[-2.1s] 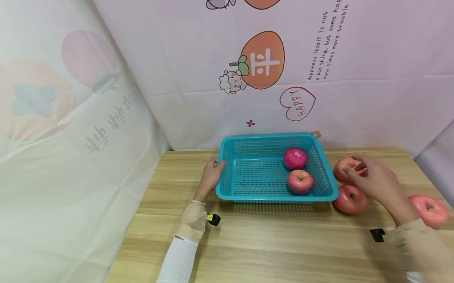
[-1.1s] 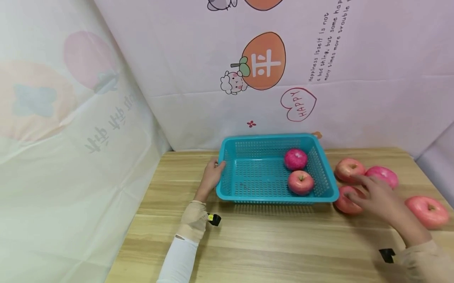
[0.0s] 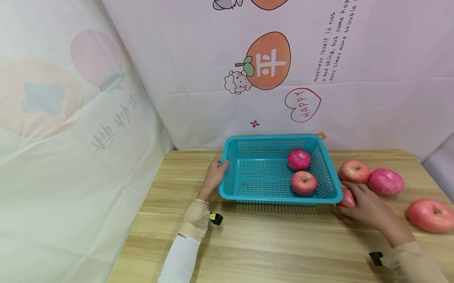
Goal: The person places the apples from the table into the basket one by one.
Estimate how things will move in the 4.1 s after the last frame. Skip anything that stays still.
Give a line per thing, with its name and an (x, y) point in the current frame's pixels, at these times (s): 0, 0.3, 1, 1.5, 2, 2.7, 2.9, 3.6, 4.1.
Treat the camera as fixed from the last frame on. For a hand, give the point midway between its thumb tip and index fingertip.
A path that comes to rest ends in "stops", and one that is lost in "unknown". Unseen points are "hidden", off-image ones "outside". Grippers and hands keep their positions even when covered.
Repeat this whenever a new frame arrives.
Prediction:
red apple: (350, 199) (350, 199) (349, 198) (349, 198) (349, 197) (352, 193) (353, 192) (359, 186) (358, 181)
right hand: (343, 194) (341, 196) (343, 198) (343, 198) (342, 195) (343, 187) (342, 186) (351, 180) (350, 178)

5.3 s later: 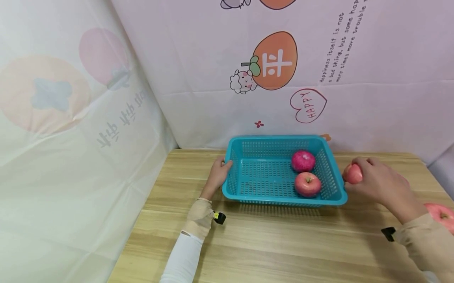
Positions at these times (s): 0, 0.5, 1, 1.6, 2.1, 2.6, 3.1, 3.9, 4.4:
red apple: (360, 175) (359, 172) (357, 170) (350, 168) (343, 168) (337, 166) (333, 165) (325, 163) (321, 162)
right hand: (353, 176) (353, 171) (349, 169) (342, 167) (336, 166) (330, 166) (325, 165) (317, 164) (313, 163)

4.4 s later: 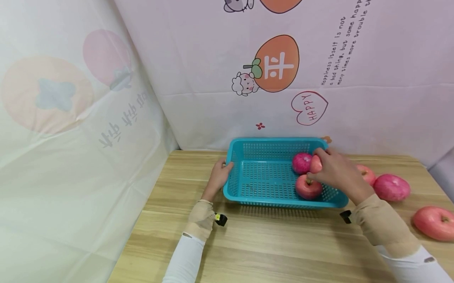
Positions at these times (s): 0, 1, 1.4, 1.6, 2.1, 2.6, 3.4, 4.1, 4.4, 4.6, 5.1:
red apple: (322, 164) (313, 162) (311, 160) (309, 160) (305, 159) (302, 157) (295, 155) (288, 153) (285, 151) (283, 151) (280, 152)
right hand: (314, 165) (306, 161) (304, 160) (303, 159) (300, 158) (296, 158) (288, 156) (282, 155) (279, 154) (278, 153) (274, 154)

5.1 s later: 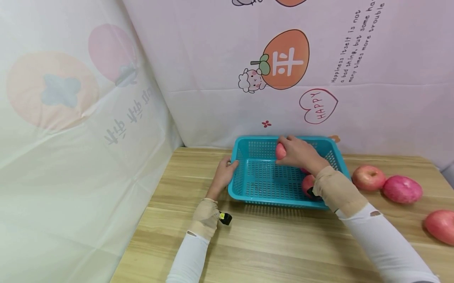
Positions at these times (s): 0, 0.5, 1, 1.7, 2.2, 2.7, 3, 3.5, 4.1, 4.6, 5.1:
red apple: (287, 151) (282, 152) (278, 154) (270, 156) (265, 157) (263, 157) (261, 157) (259, 158) stops
right hand: (280, 153) (276, 155) (272, 156) (265, 158) (260, 158) (258, 158) (257, 158) (254, 157) (254, 157) (253, 158) (253, 161)

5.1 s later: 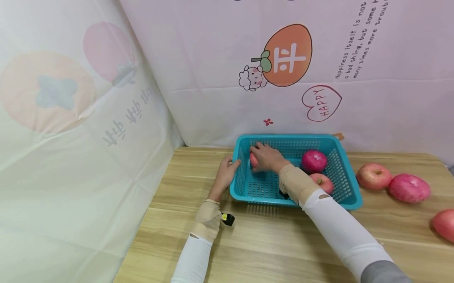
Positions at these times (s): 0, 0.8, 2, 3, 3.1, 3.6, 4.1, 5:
right hand: (255, 160) (255, 164) (254, 163) (258, 157) (258, 157) (262, 156) (267, 154) (278, 152)

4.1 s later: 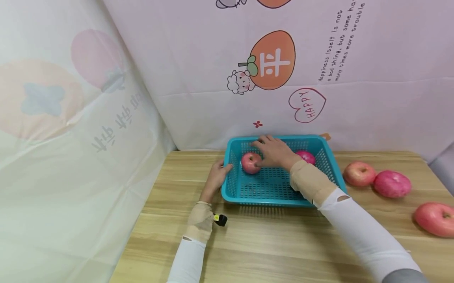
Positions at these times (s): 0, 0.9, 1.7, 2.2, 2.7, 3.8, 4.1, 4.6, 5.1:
right hand: (257, 155) (267, 153) (275, 151) (279, 153) (284, 154) (299, 151) (305, 149) (318, 147) (329, 148)

